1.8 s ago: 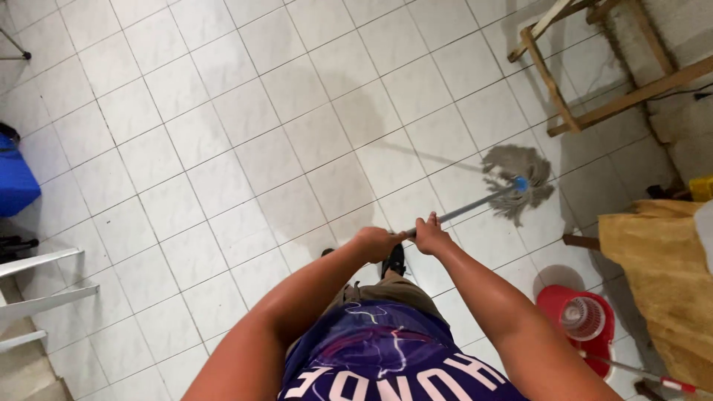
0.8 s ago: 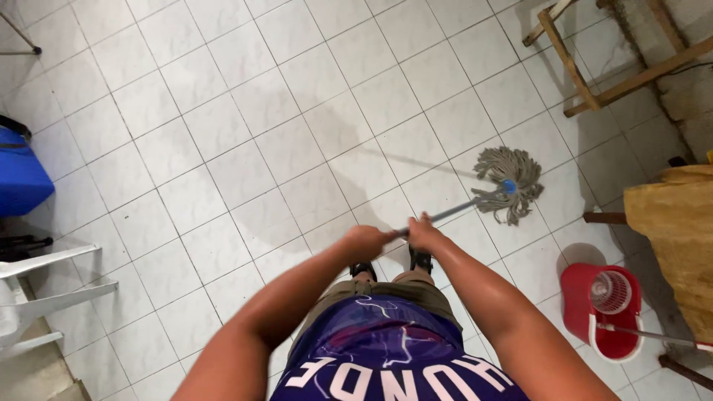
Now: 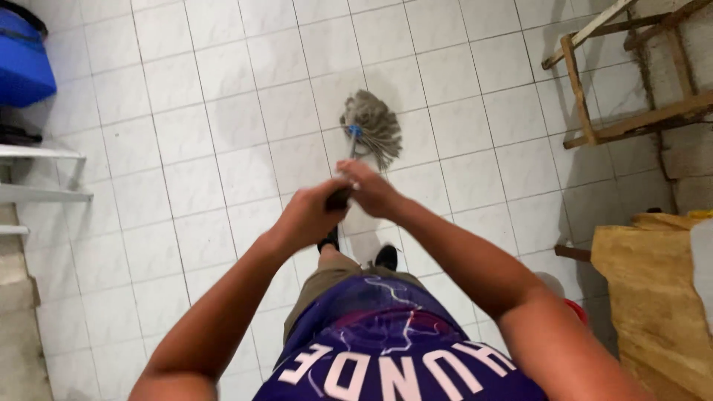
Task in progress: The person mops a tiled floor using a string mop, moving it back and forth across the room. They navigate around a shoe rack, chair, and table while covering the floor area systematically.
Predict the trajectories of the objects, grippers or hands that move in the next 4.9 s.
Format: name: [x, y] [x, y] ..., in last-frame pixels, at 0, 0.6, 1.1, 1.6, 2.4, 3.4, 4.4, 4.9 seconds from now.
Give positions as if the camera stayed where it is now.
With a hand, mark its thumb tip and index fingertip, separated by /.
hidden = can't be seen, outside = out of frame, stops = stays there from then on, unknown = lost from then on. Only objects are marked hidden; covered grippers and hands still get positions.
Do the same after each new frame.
string mop with grey handle: [355, 133] [384, 143] [350, 159] [286, 206] [270, 199] [296, 190] [264, 157] [330, 132]
left hand: [345, 212]/[351, 184] [484, 190]/[482, 170] [448, 198]/[443, 187] [415, 202]/[411, 198] [395, 196]/[390, 189] [413, 182]/[409, 180] [393, 177]/[387, 172] [431, 168]/[427, 163]
right hand: [345, 191]/[337, 170] [516, 169]/[498, 168] [501, 190]/[497, 217] [466, 184]/[468, 207] [432, 177]/[450, 202] [453, 172]/[476, 194] [428, 176]/[438, 201] [432, 172]/[442, 204]

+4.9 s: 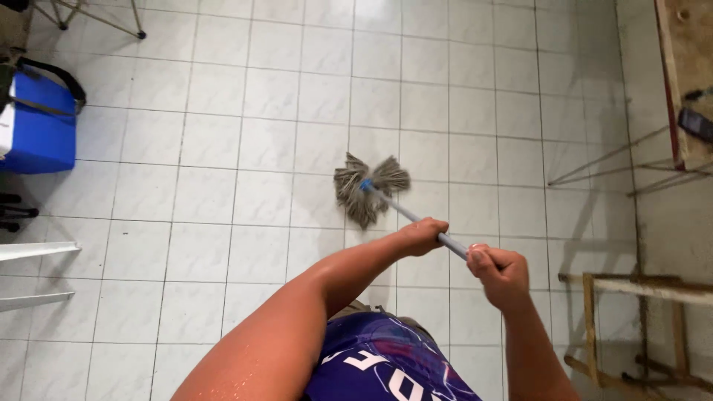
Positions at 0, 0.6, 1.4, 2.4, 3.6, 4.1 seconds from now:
string mop with grey handle: [370, 188] [279, 209] [351, 155] [303, 115] [355, 131] [309, 72]
left hand: [445, 246]/[442, 240] [387, 225]/[381, 220] [430, 208]/[430, 207] [387, 188]/[383, 175] [431, 207]/[434, 202] [361, 137]/[353, 130]
right hand: [469, 247]/[473, 278] [427, 210]/[437, 236] [483, 218]/[474, 222] [421, 191]/[428, 213] [483, 223]/[486, 239] [366, 160]/[374, 175]

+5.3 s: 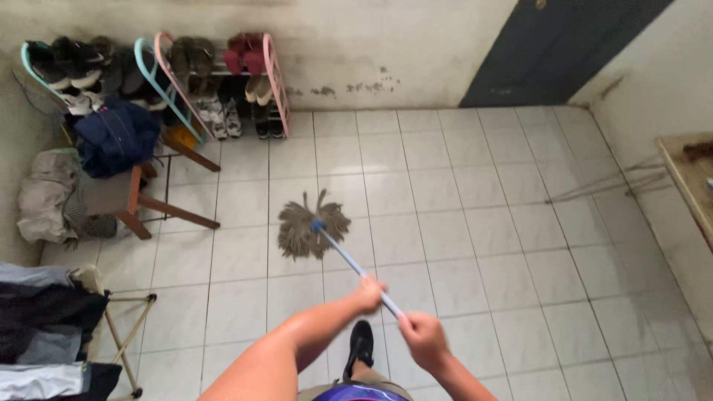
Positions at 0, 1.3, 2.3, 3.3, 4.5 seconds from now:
string mop with grey handle: [320, 228] [313, 161] [324, 81] [307, 30] [359, 21]
left hand: [381, 297]/[380, 297] [358, 246]/[359, 247] [366, 170]/[365, 172] [347, 110]/[348, 112] [380, 116]/[384, 117]
right hand: [404, 320]/[411, 336] [347, 248]/[347, 261] [397, 179]/[387, 187] [372, 79]/[367, 91] [416, 92]/[403, 94]

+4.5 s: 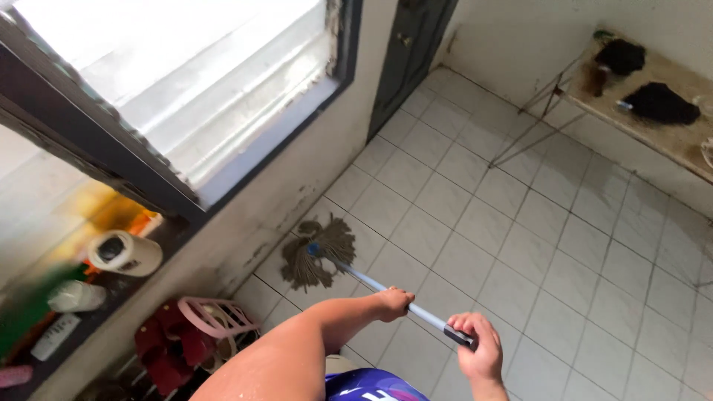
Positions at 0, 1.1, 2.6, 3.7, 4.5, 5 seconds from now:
string mop with grey handle: [319, 252] [384, 249] [378, 222] [418, 261] [436, 277] [344, 256]
left hand: [403, 310]/[405, 306] [447, 330]/[449, 329] [453, 290]/[451, 288] [508, 293]/[500, 291] [513, 318]/[509, 319] [429, 328]/[427, 326]
right hand: [478, 321]/[469, 333] [518, 363]/[515, 381] [513, 300]/[500, 306] [573, 282]/[570, 295] [574, 316]/[588, 340] [489, 334]/[485, 348]

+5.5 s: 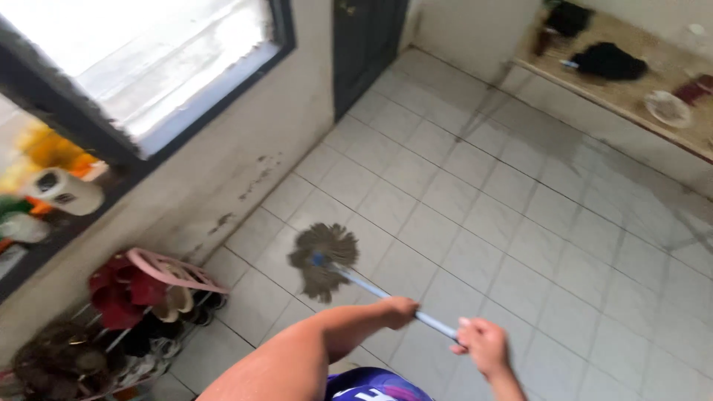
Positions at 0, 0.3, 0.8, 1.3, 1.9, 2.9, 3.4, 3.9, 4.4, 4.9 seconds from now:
string mop with grey handle: [323, 262] [368, 254] [448, 270] [391, 254] [410, 251] [409, 267] [380, 241] [438, 297] [423, 335] [443, 373]
left hand: [412, 316]/[412, 317] [450, 333]/[448, 331] [492, 353]/[486, 350] [448, 347]/[442, 343] [451, 326]/[449, 320] [450, 341]/[447, 333] [448, 315]/[445, 308] [521, 330]/[515, 326] [528, 359]/[523, 357] [547, 370]/[533, 365]
right hand: [464, 326]/[460, 323] [512, 355]/[506, 361] [552, 373]/[557, 399] [508, 367]/[503, 377] [508, 332]/[505, 351] [515, 333]/[508, 352] [516, 317]/[509, 335] [601, 325]/[616, 349] [619, 364]/[611, 360] [630, 357]/[641, 380]

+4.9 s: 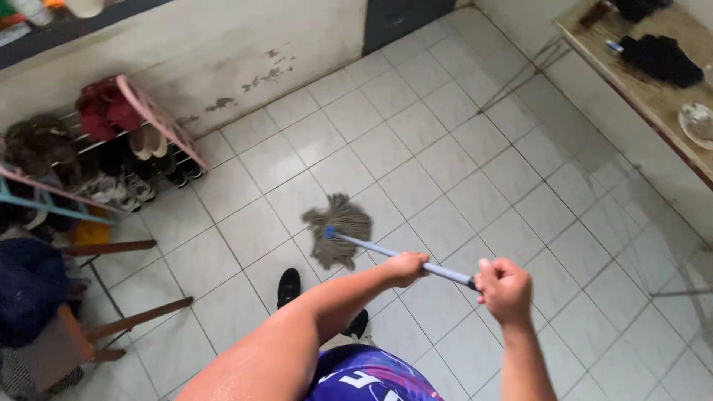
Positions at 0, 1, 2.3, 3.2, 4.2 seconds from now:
string mop with grey handle: [335, 234] [259, 262] [270, 264] [252, 292] [175, 374]
left hand: [430, 275]/[422, 269] [368, 274]/[359, 273] [380, 270]/[375, 270] [363, 264]/[366, 275] [312, 330]/[305, 327]
right hand: [486, 264]/[484, 282] [396, 256]/[401, 279] [419, 254]/[425, 269] [402, 251]/[412, 263] [322, 312]/[337, 319]

